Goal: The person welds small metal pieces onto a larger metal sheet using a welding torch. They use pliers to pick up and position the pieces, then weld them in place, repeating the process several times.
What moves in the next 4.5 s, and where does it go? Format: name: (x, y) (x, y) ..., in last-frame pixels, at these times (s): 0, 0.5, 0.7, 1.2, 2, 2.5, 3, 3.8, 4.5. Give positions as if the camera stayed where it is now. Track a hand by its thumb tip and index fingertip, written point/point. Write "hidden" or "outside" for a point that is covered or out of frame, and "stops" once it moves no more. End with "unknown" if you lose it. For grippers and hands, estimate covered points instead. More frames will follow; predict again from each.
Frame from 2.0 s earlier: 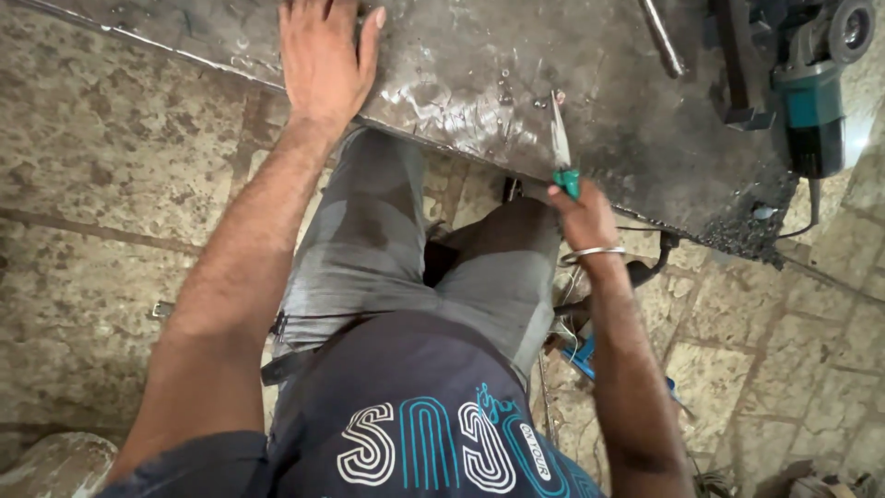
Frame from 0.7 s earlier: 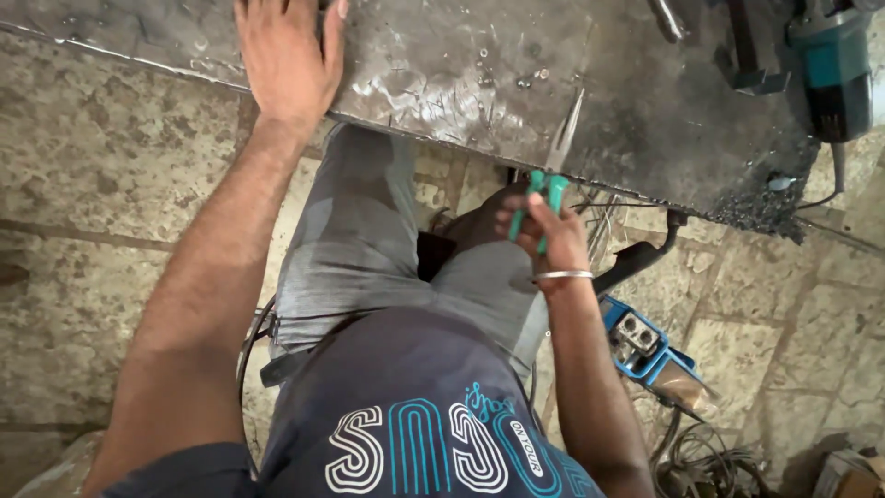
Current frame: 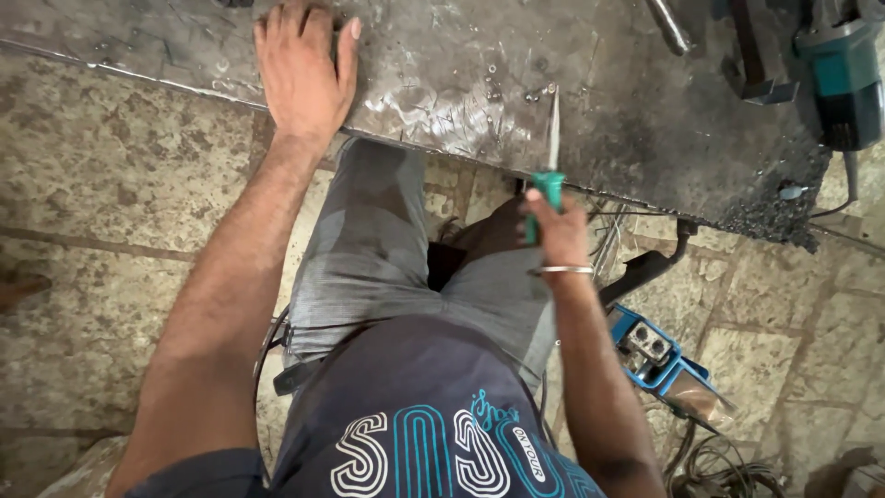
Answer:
green-handled needle-nose pliers: (550, 170) (586, 165) (551, 179) (567, 142) (556, 143) (549, 167) (569, 137) (547, 164) (567, 150)
small welded nut and washer: (550, 90) (549, 88) (549, 88) (549, 88) (549, 88) (549, 88) (549, 88) (549, 88) (573, 60)
right hand: (528, 193)/(523, 196) (561, 185)/(554, 181) (534, 205)/(527, 202) (546, 166)/(541, 169) (543, 165)/(537, 166) (534, 189)/(527, 186) (551, 163)/(546, 163) (531, 186)/(524, 188) (553, 170)/(546, 176)

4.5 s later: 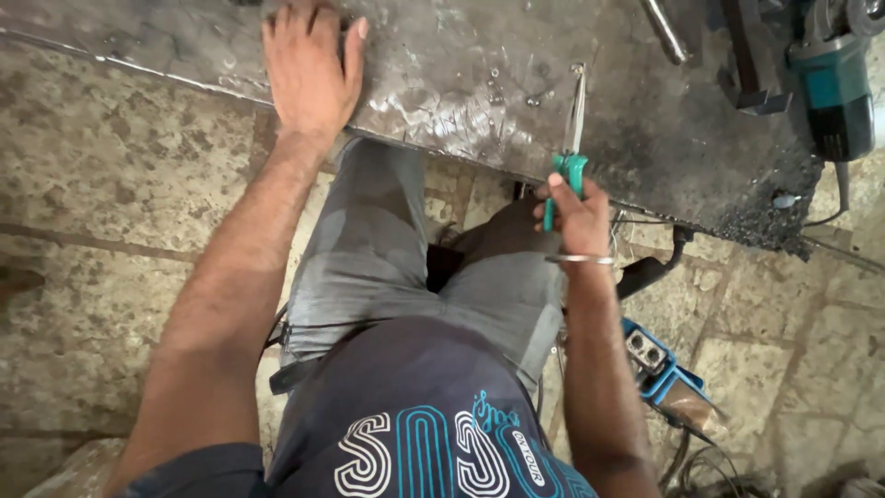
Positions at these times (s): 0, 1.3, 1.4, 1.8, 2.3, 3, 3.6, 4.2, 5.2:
green-handled needle-nose pliers: (571, 154) (652, 140) stops
dark metal washer: hidden hidden hidden hidden outside (548, 150) (550, 98) (547, 87) (543, 110)
left hand: (357, 26)/(336, 17) outside outside outside outside (540, 162)/(547, 136) (546, 111)/(556, 78) (551, 102)/(551, 71) (549, 120)/(548, 78)
right hand: (557, 174)/(551, 181) (594, 199)/(616, 191) (574, 221)/(589, 215) (546, 246)/(566, 235) (537, 241)/(551, 229) (570, 152)/(566, 154) (563, 96)/(559, 100) (619, 58)/(619, 66) (350, 87)/(352, 64)

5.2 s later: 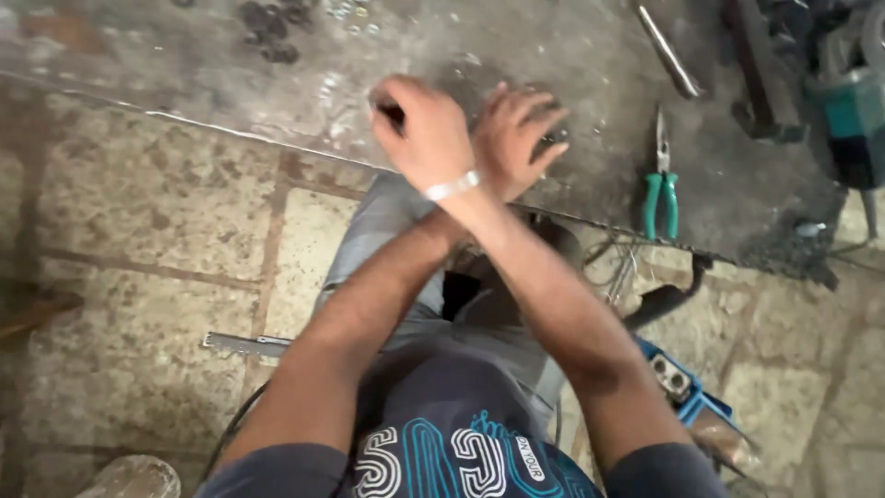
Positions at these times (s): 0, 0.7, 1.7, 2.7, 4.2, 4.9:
small silver nut: hidden (601, 145) (570, 127) hidden hidden (561, 125)
right hand: (384, 117)/(386, 97) (602, 151)/(605, 140) (575, 130)/(581, 122) (566, 122)/(577, 119) (566, 119)/(581, 120) (570, 123)/(573, 117)

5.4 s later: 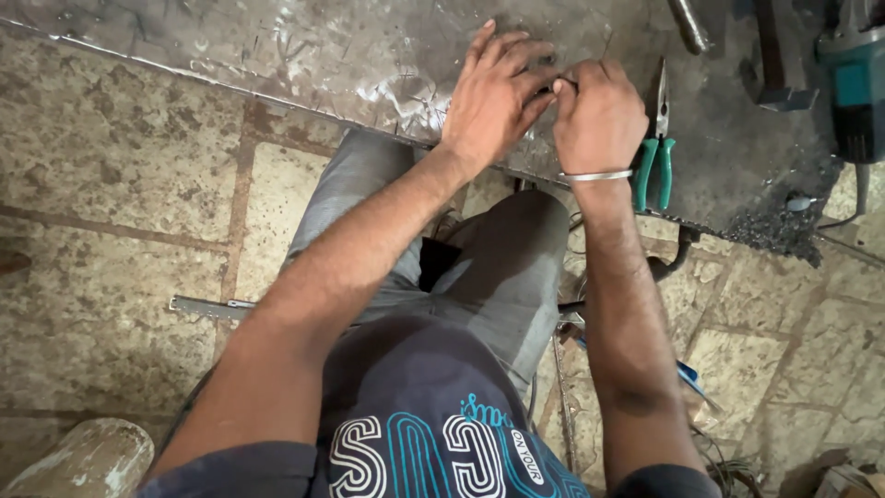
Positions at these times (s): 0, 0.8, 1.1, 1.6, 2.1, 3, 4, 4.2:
left hand: (551, 103)/(557, 69) (549, 102)/(557, 72) (549, 102)/(556, 71) (552, 101)/(558, 75) (549, 104)/(553, 72) (550, 104)/(553, 69) (554, 101)/(552, 49) (554, 100)/(550, 58)
right hand: (560, 83)/(572, 78) (556, 87)/(574, 82) (561, 88)/(567, 80) (554, 86)/(572, 79) (562, 88)/(575, 81) (557, 88)/(563, 84) (579, 71)/(590, 63) (594, 104)/(605, 96)

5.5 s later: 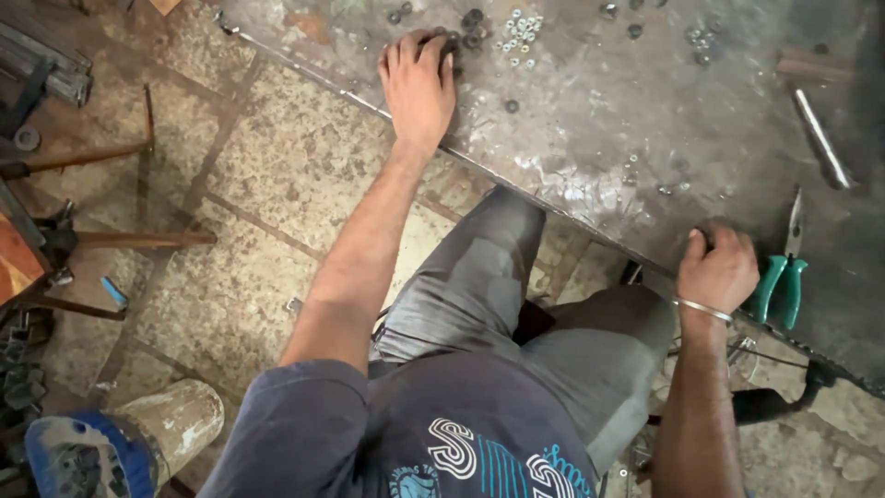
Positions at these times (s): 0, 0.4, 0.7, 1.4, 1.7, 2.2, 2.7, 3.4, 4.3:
dark metal washer: hidden hidden hidden hidden hidden (549, 113) (699, 186) (695, 183) (692, 183)
left hand: (449, 57)/(441, 37) (461, 71)/(451, 51) (465, 69)/(460, 54) (469, 64)/(461, 56) (467, 59)/(459, 48) (564, 129)/(552, 110) (704, 197)/(700, 174) (697, 198)/(698, 171) (690, 195)/(697, 170)
right hand: (694, 232)/(708, 232) (703, 232)/(720, 227) (687, 207)/(711, 187) (690, 231)/(697, 209) (688, 230)/(685, 213) (704, 235)/(732, 220) (716, 255)/(734, 248) (710, 241)/(729, 232) (715, 209)/(728, 200)

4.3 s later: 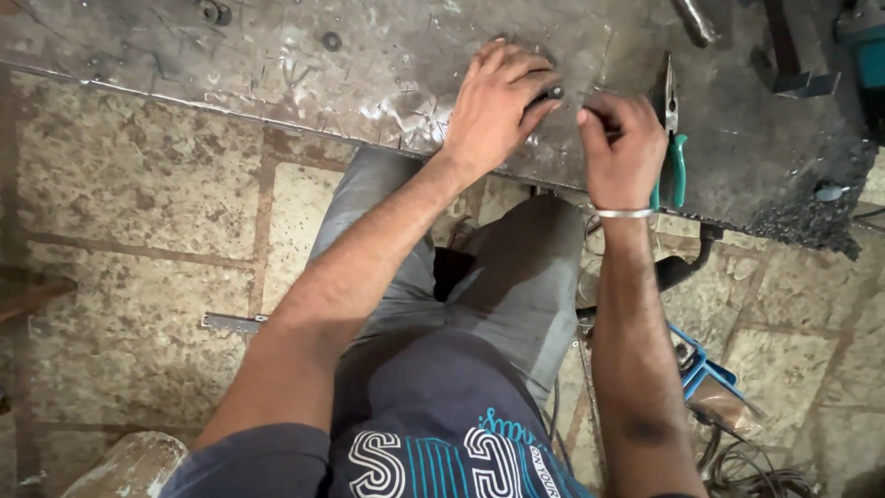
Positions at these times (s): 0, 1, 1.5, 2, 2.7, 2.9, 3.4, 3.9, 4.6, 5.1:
small silver nut: (573, 119) (573, 119) (564, 94) (579, 84) (579, 85) (579, 84) (569, 84) (560, 84) stops
right hand: (582, 117)/(591, 105) (649, 182)/(655, 175) (559, 102)/(563, 84) (568, 93)/(579, 79) (569, 94)/(576, 75) (568, 95)/(574, 78) (546, 88)/(560, 82) (551, 87)/(559, 74) stops

